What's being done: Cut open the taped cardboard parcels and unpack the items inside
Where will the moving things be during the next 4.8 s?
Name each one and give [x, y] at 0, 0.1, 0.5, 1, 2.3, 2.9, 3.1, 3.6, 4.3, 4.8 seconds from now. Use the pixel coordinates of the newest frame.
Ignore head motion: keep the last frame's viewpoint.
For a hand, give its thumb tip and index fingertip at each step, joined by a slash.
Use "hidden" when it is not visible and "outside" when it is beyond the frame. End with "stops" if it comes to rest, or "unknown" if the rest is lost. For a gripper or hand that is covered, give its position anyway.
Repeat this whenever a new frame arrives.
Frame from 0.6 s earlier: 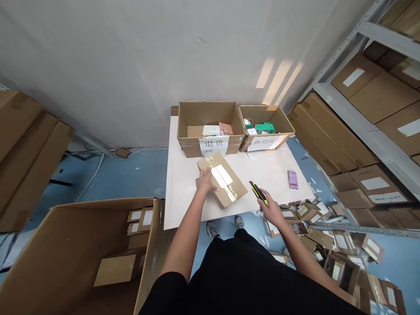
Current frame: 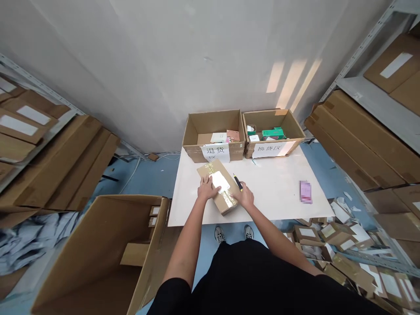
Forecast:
taped cardboard parcel: [219, 186] [221, 185] [230, 185] [233, 186] [233, 183] [232, 184] [232, 183] [232, 183] [243, 183] [240, 186]
yellow and black utility knife: [239, 184] [240, 180] [253, 167] [275, 186] [272, 195] [269, 200] [271, 198] [261, 175] [255, 192] [263, 168]
left hand: [221, 187]/[212, 176] [222, 187]/[213, 177] [237, 193]/[226, 184] [242, 197]/[234, 185] [246, 197]/[242, 177] [245, 196]/[241, 177] [246, 195]/[241, 176] [228, 189]/[219, 182] [236, 179]/[232, 171] [239, 187]/[230, 184]
right hand: [233, 195]/[240, 183] [234, 194]/[242, 179] [247, 180]/[253, 165] [277, 183]/[274, 188] [266, 188]/[271, 195] [263, 192]/[267, 199] [267, 190]/[267, 196] [252, 177]/[260, 176] [248, 194]/[255, 193] [257, 174]/[263, 171]

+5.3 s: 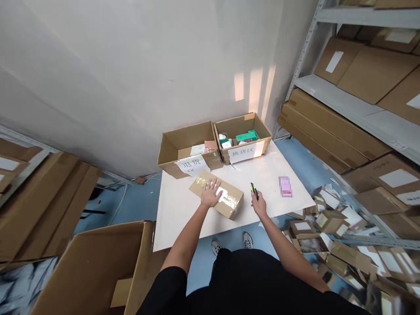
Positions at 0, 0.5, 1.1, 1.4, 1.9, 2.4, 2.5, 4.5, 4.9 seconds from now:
taped cardboard parcel: [217, 194] [217, 196] [217, 196] [221, 198] [221, 196] [205, 197] [203, 197] [182, 198] [187, 197]
yellow and black utility knife: [255, 192] [254, 203] [253, 214] [254, 199] [252, 196] [236, 194] [234, 194] [203, 195] [203, 210]
left hand: [222, 192]/[221, 182] [223, 192]/[215, 184] [223, 190]/[215, 183] [227, 191]/[218, 185] [214, 197]/[207, 189] [182, 204]/[181, 198] [181, 205]/[180, 199] [160, 209]/[162, 204] [178, 195]/[170, 190]
right hand: [252, 194]/[252, 195] [248, 193]/[251, 201] [246, 203]/[250, 212] [247, 197]/[252, 200] [245, 193]/[250, 196] [231, 191]/[235, 195] [230, 191]/[234, 195] [198, 194]/[203, 188] [200, 212]/[205, 201]

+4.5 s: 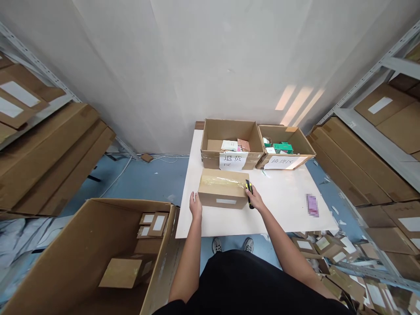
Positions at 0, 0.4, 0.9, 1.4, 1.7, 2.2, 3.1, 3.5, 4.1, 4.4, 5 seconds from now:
taped cardboard parcel: [224, 188] [230, 189] [233, 193] [229, 199] [229, 200] [231, 194] [235, 189] stops
yellow and black utility knife: [249, 192] [246, 206] [246, 190] [224, 174] [224, 177] [249, 222] [266, 184] [268, 201] [267, 202] [269, 211] [262, 203]
left hand: [198, 194]/[195, 189] [220, 184]/[209, 177] [224, 184]/[218, 175] [224, 184]/[219, 174] [223, 185]/[219, 175] [223, 185]/[218, 175] [226, 195]/[217, 187] [236, 187]/[233, 178] [236, 188]/[234, 178] [236, 188]/[234, 178] [225, 178]/[221, 170]
right hand: [247, 190]/[247, 184] [244, 207]/[247, 198] [243, 192]/[244, 182] [223, 179]/[223, 170] [223, 182]/[224, 171] [251, 229]/[245, 215] [255, 184]/[268, 179] [267, 192]/[267, 197] [262, 192]/[264, 200] [262, 199]/[266, 207] [253, 197]/[260, 201]

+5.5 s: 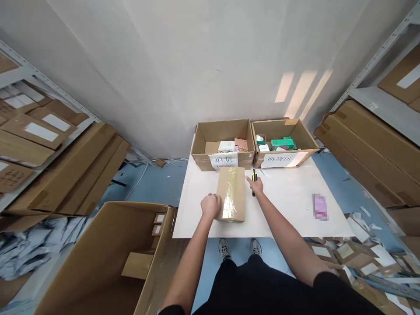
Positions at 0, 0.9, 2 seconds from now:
taped cardboard parcel: [231, 193] [237, 196] [242, 196]
yellow and black utility knife: [254, 179] [269, 181] [275, 201]
left hand: [220, 196]/[216, 197] [237, 195]/[232, 187] [249, 196]/[242, 187]
right hand: [246, 177]/[252, 180] [265, 183]/[267, 185] [272, 200]/[273, 203]

